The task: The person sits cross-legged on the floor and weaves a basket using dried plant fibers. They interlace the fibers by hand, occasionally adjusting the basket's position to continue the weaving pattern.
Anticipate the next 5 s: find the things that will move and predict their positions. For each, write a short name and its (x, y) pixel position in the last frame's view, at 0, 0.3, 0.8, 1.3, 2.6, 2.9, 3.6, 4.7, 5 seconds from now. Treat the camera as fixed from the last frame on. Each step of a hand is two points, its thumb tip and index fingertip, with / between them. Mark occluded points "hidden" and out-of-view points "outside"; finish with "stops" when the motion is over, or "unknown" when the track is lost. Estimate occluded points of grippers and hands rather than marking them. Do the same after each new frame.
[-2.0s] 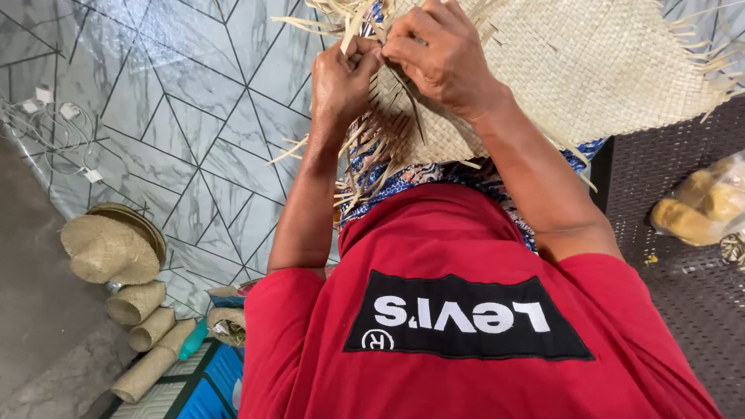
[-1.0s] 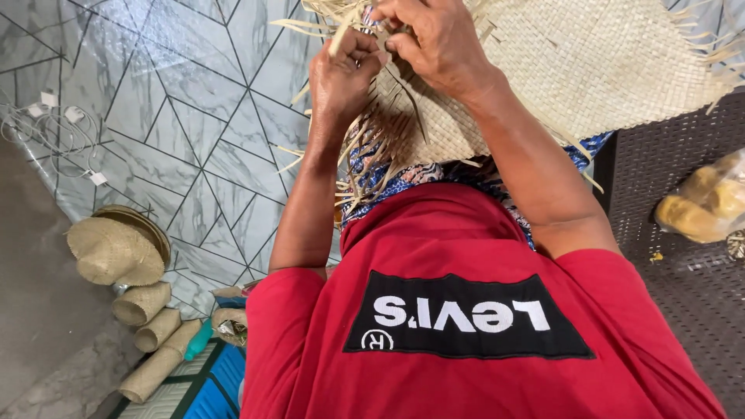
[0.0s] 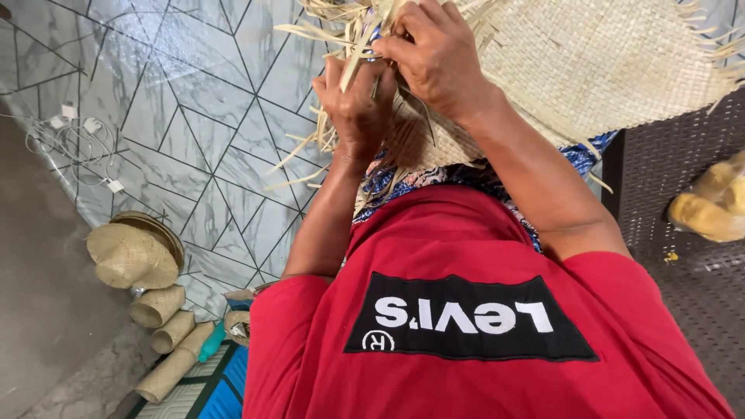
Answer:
left hand: (379, 63)/(385, 73) (378, 69)/(381, 72) (370, 59)/(378, 74) (386, 62)/(387, 59) (384, 55)/(385, 56) (396, 59)/(391, 51) (404, 51)/(394, 51) (379, 68)/(378, 61) (387, 60)/(378, 65)
right hand: (380, 42)/(380, 46) (381, 35)/(392, 43) (376, 48)/(382, 39) (402, 73)/(398, 73) (437, 115)/(389, 113) (484, 80)/outside (532, 7)/(525, 20) (402, 39)/(397, 38) (400, 35)/(389, 43)

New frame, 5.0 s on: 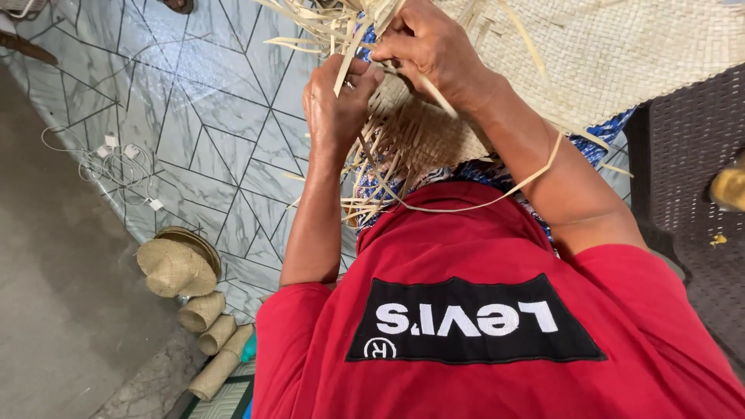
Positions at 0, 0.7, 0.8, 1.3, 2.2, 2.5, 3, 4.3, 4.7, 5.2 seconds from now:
woven straw mat with loose fringe: (547, 58) (524, 66) (527, 67) (510, 66) (490, 71) (498, 64) (480, 95) (505, 65) (513, 67) (521, 66)
left hand: (374, 72)/(367, 77) (384, 79)/(377, 74) (384, 79)/(378, 74) (368, 82)/(372, 88) (365, 87)/(377, 79) (364, 89)/(372, 91) (361, 91)/(369, 96) (355, 90)/(372, 97) (376, 79)/(373, 90) (383, 73)/(376, 86)
right hand: (384, 47)/(374, 55) (689, 137)/(737, 129) (655, 144)/(707, 141) (370, 90)/(367, 89) (375, 96)/(382, 87) (397, 109)/(404, 100) (405, 85)/(403, 86) (394, 44)/(402, 50) (396, 48)/(382, 62) (375, 66)/(388, 61)

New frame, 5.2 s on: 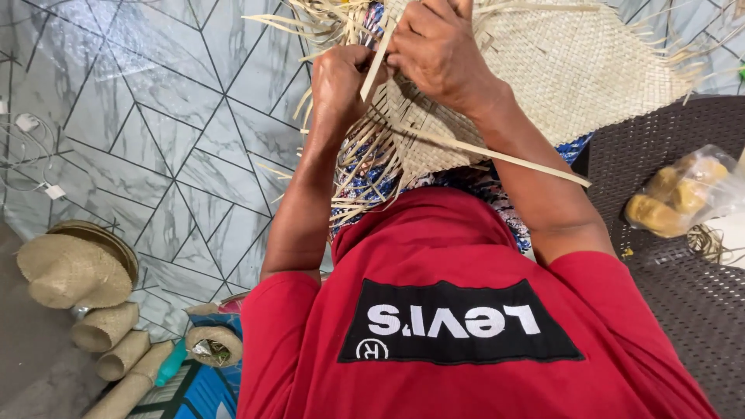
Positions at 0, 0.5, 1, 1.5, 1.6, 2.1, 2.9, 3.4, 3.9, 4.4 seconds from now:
woven straw mat with loose fringe: (524, 76) (526, 75) (539, 71) (547, 67) (546, 66) (550, 67) (546, 73) stops
left hand: (391, 64)/(381, 76) (388, 68)/(386, 69) (381, 52)/(372, 75) (381, 57)/(375, 64) (381, 54)/(375, 64) (378, 62)/(380, 65) (388, 56)/(384, 53) (383, 53)/(387, 47) (387, 46)/(385, 49) (388, 42)/(381, 55)
right hand: (385, 55)/(402, 51) (389, 50)/(393, 56) (402, 59)/(400, 56) (402, 20)/(406, 33) (397, 24)/(409, 37) (383, 27)/(393, 24) (408, 30)/(419, 31) (404, 19)/(395, 38) (396, 36)/(404, 36) (405, 45)/(416, 55)

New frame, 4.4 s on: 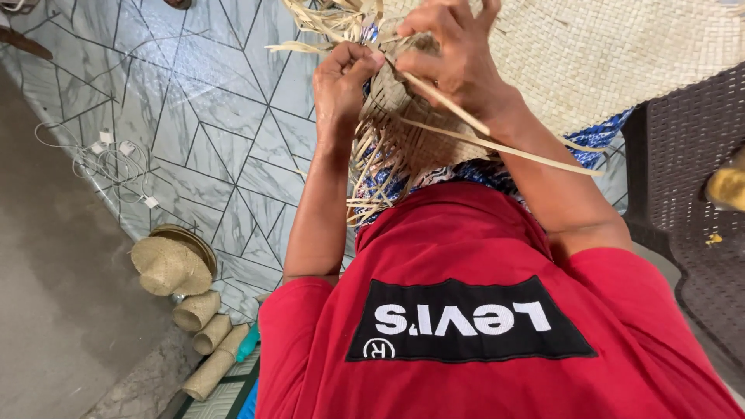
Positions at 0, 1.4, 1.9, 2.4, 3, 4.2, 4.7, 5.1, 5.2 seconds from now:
woven straw mat with loose fringe: (547, 64) (592, 83) (544, 62) (556, 55) (569, 51) (596, 139) (581, 125) (544, 137) (537, 143)
left hand: (378, 55)/(373, 69) (397, 52)/(385, 54) (383, 78)/(383, 71) (393, 82)/(380, 76) (413, 63)/(399, 75) (405, 197)/(379, 173) (416, 138)/(388, 111) (314, 151)/(301, 140) (317, 157)/(308, 163)
right hand: (391, 58)/(404, 65) (434, 89)/(433, 75) (661, 150)/(689, 126) (743, 207)/outside outside unknown

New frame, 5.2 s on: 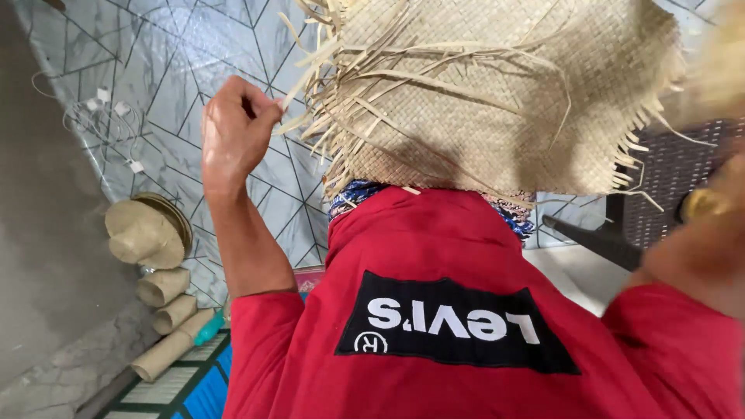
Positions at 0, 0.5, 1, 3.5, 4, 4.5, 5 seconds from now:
woven straw mat with loose fringe: (489, 99) (460, 96) stops
bundle of dried fiber strips: (712, 70) (539, 50) (551, 32) hidden hidden hidden hidden
single thin dried fiber strip: hidden hidden hidden hidden (503, 182) (436, 154) (489, 118)
left hand: (287, 106)/(277, 111) (406, 130)/(396, 101) (452, 149)/(453, 143) unknown
right hand: (659, 118)/(670, 93) (441, 134)/(450, 119) (463, 153)/(462, 143) (671, 95)/(672, 87) (595, 152)/(587, 173) (458, 159)/(441, 145) (610, 50)/(592, 60)

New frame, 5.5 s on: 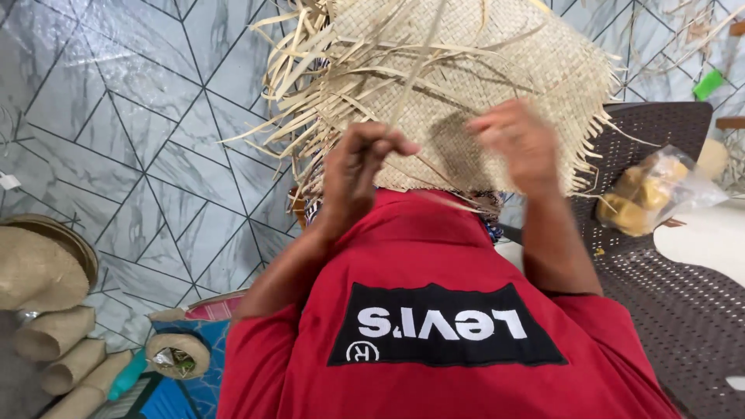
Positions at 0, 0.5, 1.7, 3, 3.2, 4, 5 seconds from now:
single thin dried fiber strip: (436, 169) (361, 145) (451, 156) (456, 204) (441, 167) (464, 234) (454, 140)
left hand: (385, 142)/(396, 138) (261, 130)/(275, 122) (445, 149)/(437, 155) (448, 195)/(436, 195) (437, 175)/(430, 176) (465, 234)/(454, 244) (450, 139)/(440, 147)
right hand: (494, 127)/(487, 124) (433, 159)/(425, 167) (452, 154)/(459, 157) (465, 191)/(467, 193) (448, 174)/(450, 186) (469, 239)/(476, 248) (460, 140)/(462, 142)

